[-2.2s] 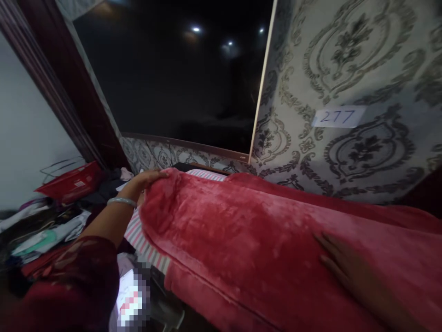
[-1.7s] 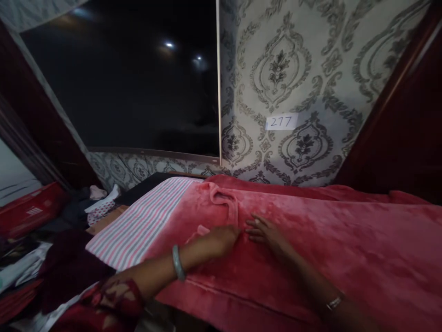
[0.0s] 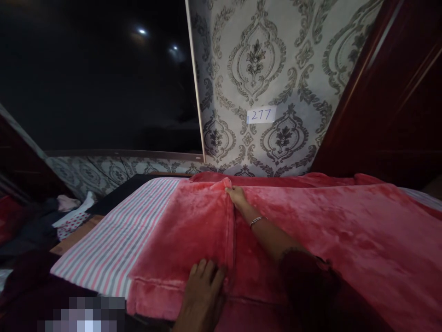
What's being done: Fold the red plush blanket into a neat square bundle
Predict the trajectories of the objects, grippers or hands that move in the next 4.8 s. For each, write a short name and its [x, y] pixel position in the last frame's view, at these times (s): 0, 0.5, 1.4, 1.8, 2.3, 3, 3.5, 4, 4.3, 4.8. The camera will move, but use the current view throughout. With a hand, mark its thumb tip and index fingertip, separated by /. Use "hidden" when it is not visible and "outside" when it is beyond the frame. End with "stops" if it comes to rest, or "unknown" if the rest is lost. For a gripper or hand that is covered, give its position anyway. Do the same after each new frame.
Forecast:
red plush blanket: [283, 235] [287, 236] [274, 232] [281, 239] [292, 238] [288, 239] [287, 242] [276, 235] [271, 233] [271, 230]
left hand: [213, 284]/[224, 269] [219, 283]/[230, 272] [199, 191]/[197, 186] [203, 191]/[199, 184] [204, 190]/[199, 179] [221, 272]/[220, 240] [226, 308]/[238, 271] [223, 292]/[232, 276] [201, 242]/[211, 226] [199, 191]/[195, 184]
right hand: [224, 186]/[226, 190] [227, 183]/[232, 182] stops

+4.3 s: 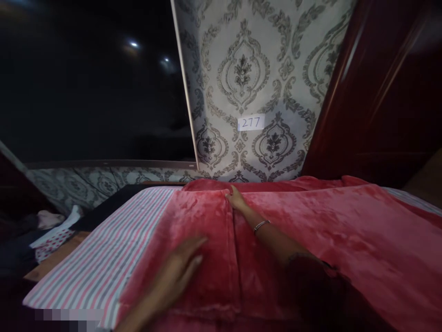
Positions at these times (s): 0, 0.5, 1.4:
left hand: [197, 258]/[206, 239] [194, 201]/[190, 194] [195, 201]/[189, 195]
right hand: [226, 195]/[230, 185] [224, 194]/[225, 196] [212, 207]/[220, 196]

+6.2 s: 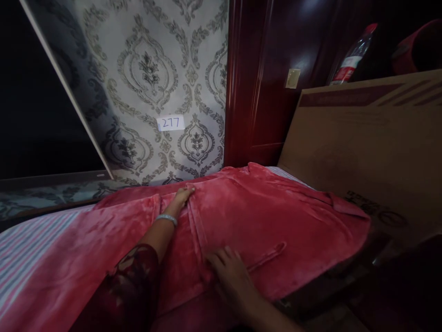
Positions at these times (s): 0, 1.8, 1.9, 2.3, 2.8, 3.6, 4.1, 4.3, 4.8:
red plush blanket: [176, 244] [175, 241] [176, 240] [172, 240] [172, 249] [171, 254] [173, 251] [171, 253] [170, 235]
right hand: [220, 280]/[203, 264] [196, 283]/[198, 267] [214, 247]/[213, 234] [211, 207]/[214, 194] [212, 211]/[215, 199] [188, 315]/[179, 274] [199, 243]/[196, 223] [191, 262]/[186, 237] [183, 280]/[174, 249]

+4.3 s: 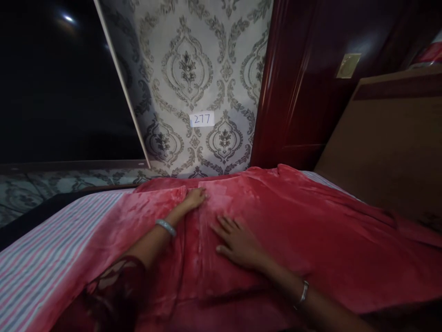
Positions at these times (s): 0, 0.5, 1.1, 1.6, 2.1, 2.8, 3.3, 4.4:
red plush blanket: [195, 240] [195, 223] [197, 231] [197, 236] [197, 239] [194, 241] [193, 240] [191, 237]
left hand: [206, 195]/[207, 191] [199, 183]/[201, 182] [220, 192]/[213, 183] [221, 192]/[212, 184] [220, 203]/[219, 193] [196, 204]/[196, 201] [184, 209]/[181, 203] [187, 195]/[186, 188]
right hand: [214, 252]/[210, 228] [208, 267]/[199, 236] [233, 186]/[234, 178] [234, 190]/[235, 183] [222, 223]/[221, 206] [217, 317]/[207, 278] [183, 299]/[165, 289] [176, 277]/[167, 251]

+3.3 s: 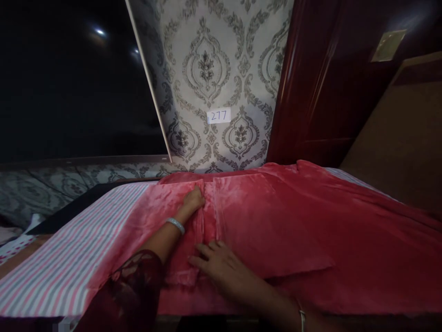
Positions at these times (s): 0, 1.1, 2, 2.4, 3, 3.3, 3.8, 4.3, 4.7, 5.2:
left hand: [202, 199]/[199, 193] [205, 187]/[203, 180] [221, 192]/[219, 182] [229, 200]/[227, 190] [215, 257]/[211, 232] [217, 273]/[218, 248] [209, 284]/[206, 249] [167, 213]/[174, 200] [170, 203]/[168, 194] [170, 202]/[169, 194]
right hand: [204, 272]/[189, 263] [198, 254]/[190, 232] [226, 244]/[222, 221] [224, 296]/[213, 257] [229, 303]/[215, 267] [227, 261]/[216, 249] [180, 223]/[177, 206] [167, 241]/[166, 219] [167, 251]/[163, 228] [186, 323]/[171, 280]

